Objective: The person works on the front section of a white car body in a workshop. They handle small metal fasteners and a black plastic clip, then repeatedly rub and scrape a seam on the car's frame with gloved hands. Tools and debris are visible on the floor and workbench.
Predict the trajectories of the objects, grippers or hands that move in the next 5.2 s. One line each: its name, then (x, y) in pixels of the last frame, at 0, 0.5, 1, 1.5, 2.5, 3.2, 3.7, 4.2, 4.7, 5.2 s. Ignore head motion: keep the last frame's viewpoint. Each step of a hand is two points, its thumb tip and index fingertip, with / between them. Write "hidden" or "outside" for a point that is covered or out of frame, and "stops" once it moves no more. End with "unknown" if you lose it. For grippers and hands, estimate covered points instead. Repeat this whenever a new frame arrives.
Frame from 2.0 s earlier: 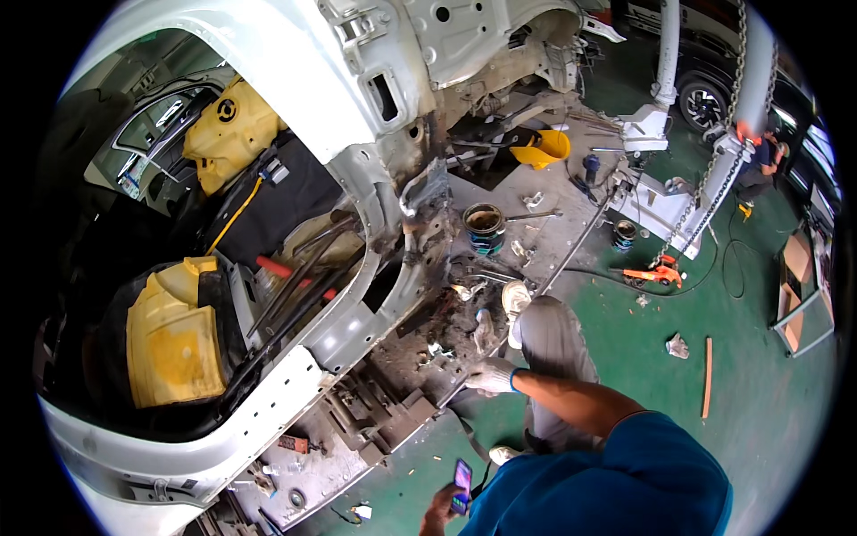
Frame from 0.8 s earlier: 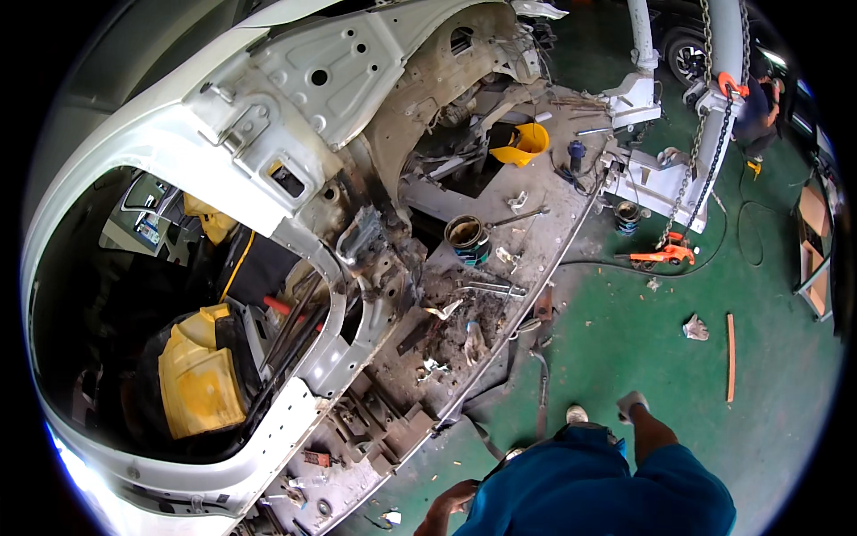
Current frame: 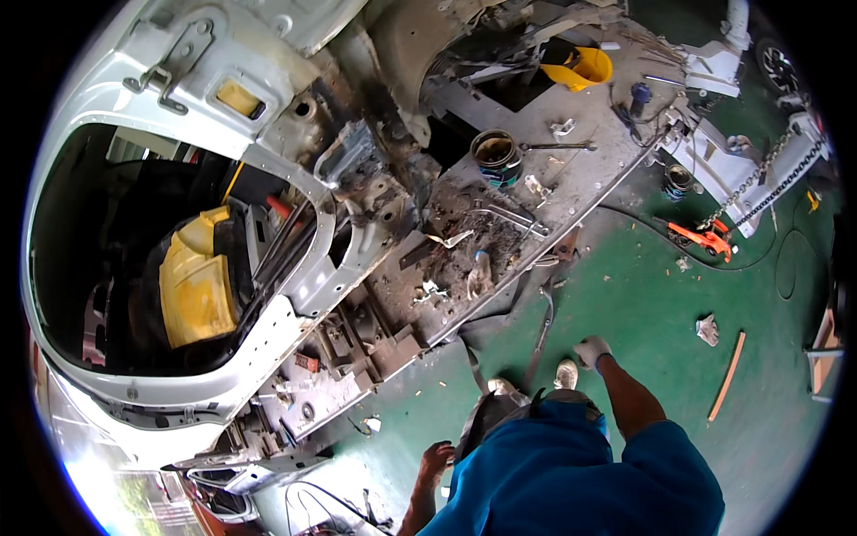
white work glove with blue cuff: (479, 273) (479, 273) (460, 295) (463, 351) (477, 375) hidden hidden hidden hidden hidden
left hand: (450, 451)/(450, 444) (433, 444)/(434, 441) (405, 390)/(409, 388) (454, 372)/(460, 368) (472, 395)/(482, 397) (491, 382)/(494, 373) (468, 333)/(498, 329) (470, 342)/(493, 331) (431, 349)/(484, 337) (469, 359)/(492, 350)
right hand: (576, 350)/(578, 354) (491, 288)/(508, 283) (464, 288)/(470, 284) (467, 382)/(470, 366) (488, 391)/(487, 385) (487, 381)/(485, 374) (474, 394)/(471, 387) (469, 399)/(466, 396) (464, 416)/(462, 414) (469, 442)/(466, 444)

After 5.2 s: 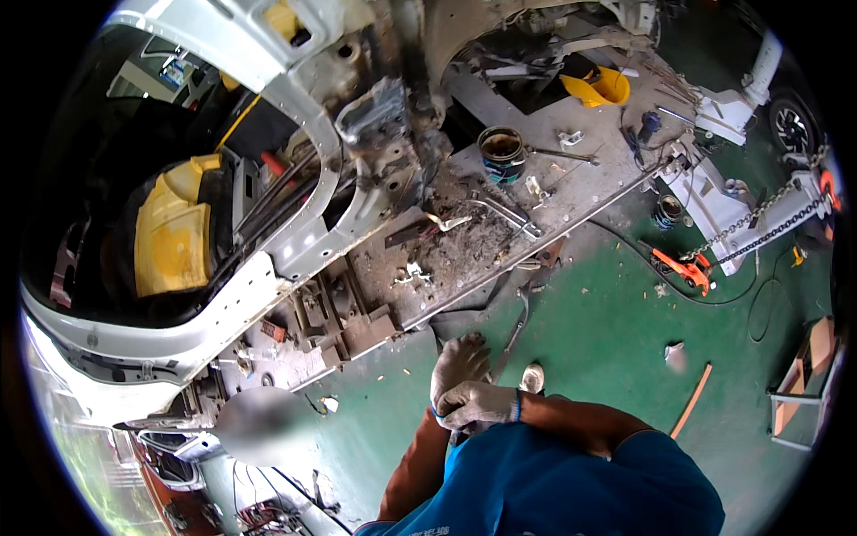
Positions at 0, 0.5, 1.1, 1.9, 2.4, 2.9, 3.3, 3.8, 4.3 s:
small metal bolt: hidden hidden hidden (405, 299) (401, 309) (408, 324) (410, 334) (409, 344) (415, 339)
left hand: (452, 344)/(475, 338) (420, 330)/(435, 332) (419, 310)/(415, 304) (384, 312)/(387, 306) (396, 318)/(397, 295) (398, 342)/(410, 309) (395, 359)/(406, 320) (402, 369)/(410, 330) (414, 362)/(423, 317)
right hand: (448, 429)/(443, 431) (448, 322)/(450, 323) (441, 293)/(443, 285) (408, 302)/(409, 301) (404, 321)/(401, 304) (417, 329)/(410, 316) (423, 337)/(418, 323) (416, 361)/(409, 340) (428, 356)/(419, 340)

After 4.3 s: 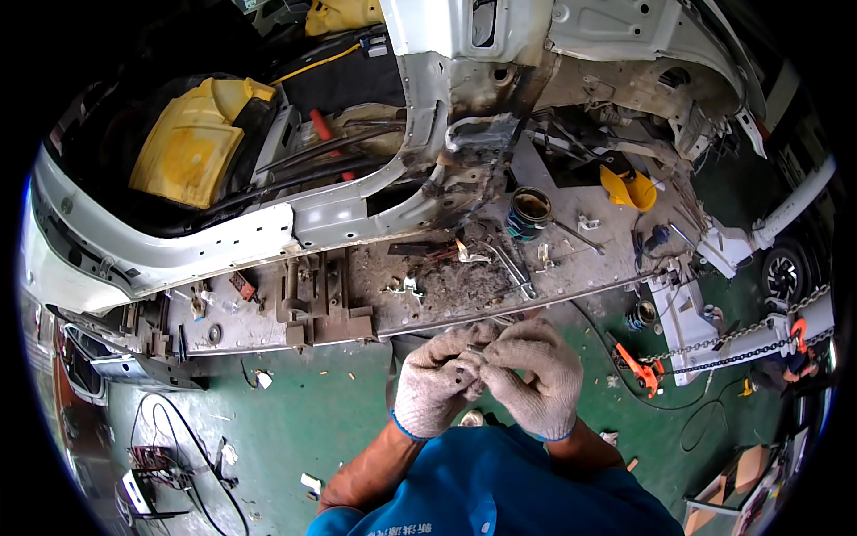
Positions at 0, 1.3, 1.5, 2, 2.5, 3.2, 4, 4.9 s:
left hand: (469, 369)/(477, 332) (472, 365)/(476, 346) (473, 364)/(475, 346) stops
right hand: (487, 367)/(494, 351) (500, 345)/(484, 343) (497, 348)/(483, 341) (491, 358)/(486, 346) (497, 352)/(481, 341) (496, 345)/(475, 340) (493, 340)/(475, 334) (487, 351)/(471, 345)

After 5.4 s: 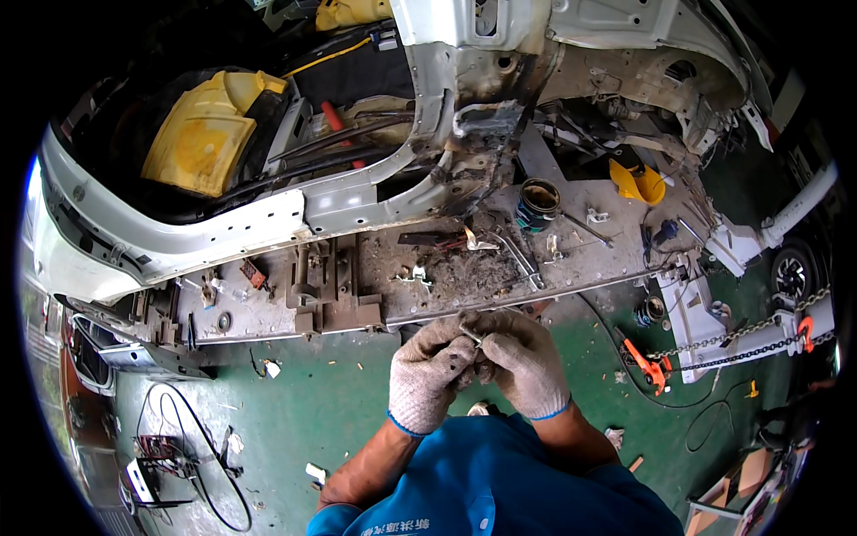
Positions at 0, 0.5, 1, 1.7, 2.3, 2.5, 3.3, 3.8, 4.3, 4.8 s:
small metal bolt: (471, 334) (473, 334) (469, 338) (472, 335) (488, 333) (490, 333) (488, 361) (486, 358) (486, 350) (486, 347)
left hand: (464, 344)/(471, 329) (466, 344)/(469, 324) (464, 347)/(465, 326) (425, 353)/(440, 354) (434, 365)/(442, 349) (438, 379)/(445, 357) (478, 371)/(484, 352) (481, 365)/(482, 346) (481, 362)/(483, 340) (484, 359)/(485, 339)
right hand: (487, 337)/(474, 328) (482, 350)/(480, 328) (472, 351)/(475, 329) (477, 349)/(476, 331) (492, 348)/(494, 329) (492, 349)/(496, 328) (488, 379)/(498, 348) (487, 373)/(494, 350) (493, 355)/(492, 341) (493, 354)/(492, 340)

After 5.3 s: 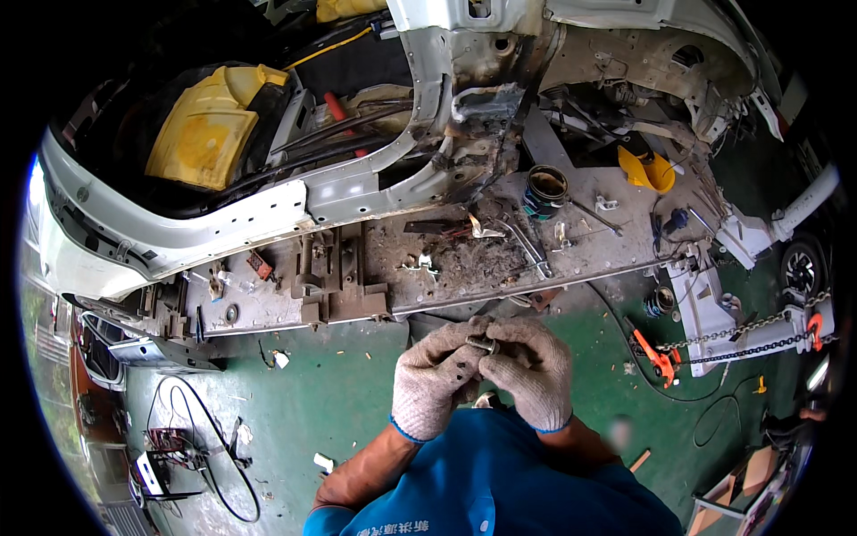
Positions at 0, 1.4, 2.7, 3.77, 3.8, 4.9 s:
small metal bolt: (481, 344) (483, 331) (500, 324) (477, 310) (472, 309) hidden
small metal bolt: hidden hidden (453, 345) (432, 368) (427, 370) hidden
left hand: (474, 349)/(479, 329) (476, 340)/(482, 332) (437, 350)/(465, 315) (439, 385)/(435, 341) (434, 387)/(431, 345) (377, 310)/(382, 308)
right hand: (483, 360)/(491, 330) (497, 337)/(486, 322) (519, 322)/(500, 316) (489, 316)/(485, 308) (479, 316)/(477, 310) (441, 295)/(448, 291)

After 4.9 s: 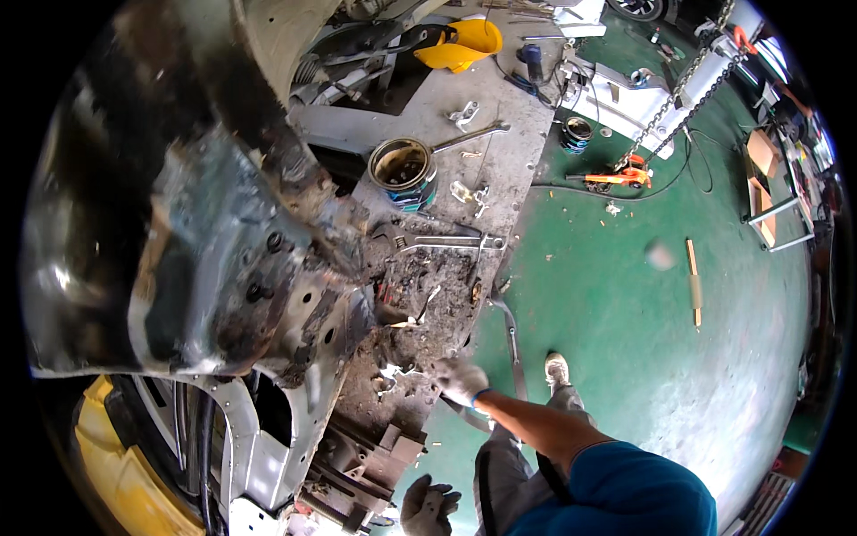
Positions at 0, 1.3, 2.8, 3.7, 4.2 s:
small metal bolt: hidden hidden hidden (376, 365) (311, 250)
left hand: (434, 492)/(431, 478) (508, 415)/(501, 404) (390, 437)/(388, 419) (224, 426)/(204, 405) (206, 385)/(199, 373)
right hand: (439, 375)/(438, 361) (513, 293)/(510, 295) (423, 451)/(404, 424) (398, 382)/(386, 346) (328, 279)/(333, 230)

